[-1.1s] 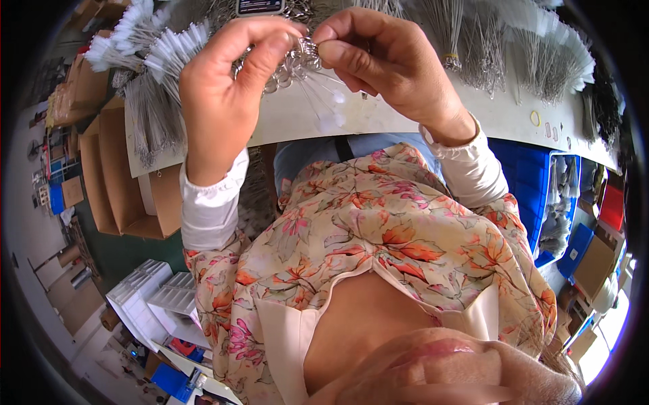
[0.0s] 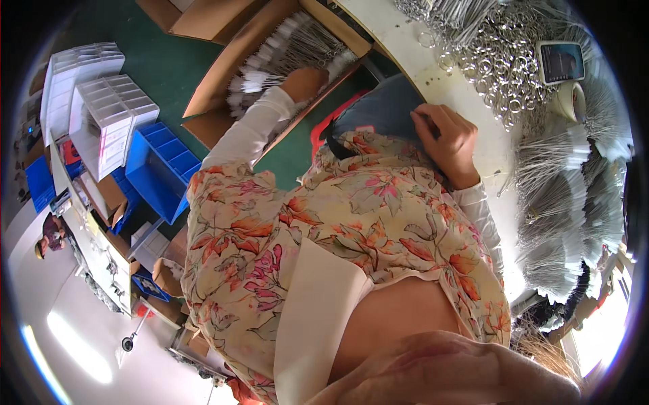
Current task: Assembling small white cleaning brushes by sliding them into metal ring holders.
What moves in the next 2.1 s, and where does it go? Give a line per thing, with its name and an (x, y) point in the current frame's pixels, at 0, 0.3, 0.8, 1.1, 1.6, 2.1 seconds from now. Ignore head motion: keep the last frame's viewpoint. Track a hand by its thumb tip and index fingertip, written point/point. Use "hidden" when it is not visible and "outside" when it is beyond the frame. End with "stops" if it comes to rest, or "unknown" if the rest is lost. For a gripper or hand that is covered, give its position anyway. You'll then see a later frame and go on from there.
bunch of white wire-handled brushes: (262, 93) (262, 93) (251, 110) (251, 110) (272, 103) (265, 93)
left hand: (320, 82)/(322, 80) (345, 50)/(348, 45) (274, 123)/(275, 123) (268, 118)/(272, 118) (287, 108)/(283, 114) (292, 91)/(283, 88)
right hand: (418, 114)/(423, 114) (427, 124)/(432, 123) (443, 123)/(441, 126) (451, 124)/(447, 124) (471, 131)/(466, 132) (468, 124)/(466, 131)

